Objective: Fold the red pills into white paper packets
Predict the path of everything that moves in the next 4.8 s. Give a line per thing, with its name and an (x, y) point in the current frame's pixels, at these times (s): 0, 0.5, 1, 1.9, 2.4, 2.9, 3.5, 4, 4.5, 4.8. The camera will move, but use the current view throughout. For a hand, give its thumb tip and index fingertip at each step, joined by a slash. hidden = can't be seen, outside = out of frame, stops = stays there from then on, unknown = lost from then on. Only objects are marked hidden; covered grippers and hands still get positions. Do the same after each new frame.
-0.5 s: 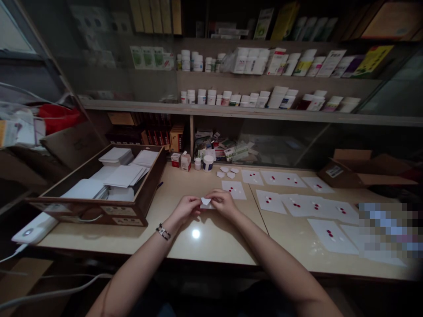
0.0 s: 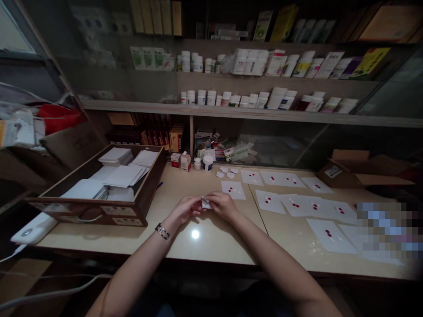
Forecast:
folded white paper packet: (206, 203) (204, 204) (208, 206) (209, 203) (206, 195) (206, 196) (205, 194) (205, 194) (207, 196) (206, 198)
right hand: (210, 201)/(203, 201) (211, 203)/(202, 201) (203, 202)/(207, 205) (205, 197)/(210, 203) (206, 194)/(207, 194) (206, 198)/(206, 198) (208, 191)/(209, 201) (206, 196)/(211, 204) (204, 199)/(207, 201) (203, 200)/(206, 203)

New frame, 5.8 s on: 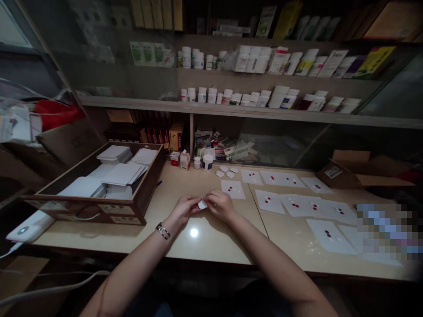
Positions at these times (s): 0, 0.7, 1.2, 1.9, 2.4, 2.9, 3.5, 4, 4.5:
folded white paper packet: (202, 204) (200, 204) (204, 204) (205, 208) (206, 201) (205, 200) (202, 195) (206, 199) (204, 204)

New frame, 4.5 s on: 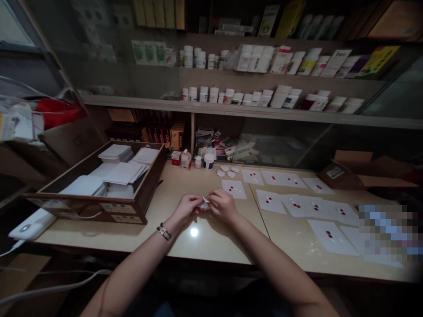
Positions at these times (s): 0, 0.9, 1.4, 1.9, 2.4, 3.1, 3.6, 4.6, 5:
right hand: (209, 200)/(205, 202) (204, 204)/(204, 203) (206, 203)/(202, 192) (208, 197)/(208, 200) (207, 198)/(206, 200) (209, 195)/(210, 197) (207, 196)/(207, 198) (207, 205)/(202, 200) (205, 200)/(209, 207)

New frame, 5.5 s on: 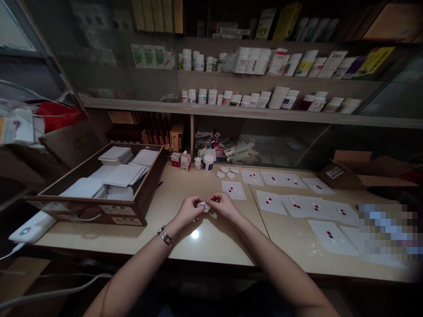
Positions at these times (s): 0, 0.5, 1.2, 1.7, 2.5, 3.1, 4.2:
folded white paper packet: (206, 207) (202, 199) stops
left hand: (207, 206)/(205, 206) (206, 201)/(203, 200) (205, 200)/(202, 196) (202, 200)/(202, 196) (200, 200)/(204, 200) (200, 203)/(204, 205) (204, 202)/(207, 204)
right hand: (206, 202)/(208, 205) (206, 200)/(208, 203) (204, 201)/(206, 200) (206, 194)/(204, 197) (206, 203)/(203, 201) (204, 204)/(204, 206) (206, 204)/(203, 201)

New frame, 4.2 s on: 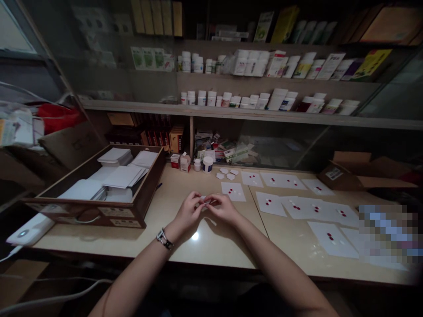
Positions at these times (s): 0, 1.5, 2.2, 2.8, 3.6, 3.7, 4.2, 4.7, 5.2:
folded white paper packet: (204, 201) (203, 199) (205, 206) (204, 206) (227, 167) (227, 168) (230, 170) (234, 172) (234, 172)
white paper square with red pills: (233, 192) (233, 192) (233, 192) (233, 192) (233, 192) (233, 192) (233, 192) (232, 191) (221, 198)
left hand: (203, 204)/(206, 206) (201, 197)/(197, 198) (207, 204)/(203, 205) (205, 204)/(201, 205) (200, 185)/(203, 186) (200, 186)/(203, 187) (200, 186)/(203, 185) (231, 211)/(232, 201) (221, 223)/(219, 213)
right hand: (206, 206)/(203, 203) (201, 206)/(202, 203) (203, 203)/(207, 206) (207, 203)/(207, 205) (226, 169)/(225, 169) unknown

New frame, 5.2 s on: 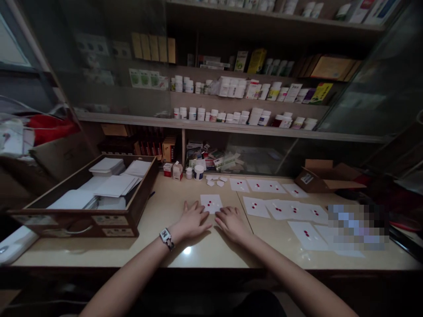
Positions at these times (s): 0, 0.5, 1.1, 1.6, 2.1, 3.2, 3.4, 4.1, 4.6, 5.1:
white paper square with red pills: (211, 203) (193, 231) (193, 229) (191, 225) (193, 231) (193, 230) (194, 230) (195, 227) (194, 221) (194, 219)
left hand: (212, 226)/(210, 217) (191, 269)/(194, 244) (194, 265)/(196, 246) (198, 264)/(197, 249) (187, 242)/(190, 240) (193, 244)/(192, 248) (193, 242)/(193, 246) (192, 236)/(191, 237) (186, 225)/(188, 229) (187, 222)/(189, 221)
right hand: (217, 218)/(216, 217) (200, 254)/(197, 243) (193, 244)/(191, 238) (190, 236)/(189, 235) (202, 236)/(199, 239) (203, 238)/(201, 240) (203, 238)/(202, 241) (202, 234)/(204, 238) (201, 226)/(201, 229) (201, 223)/(200, 226)

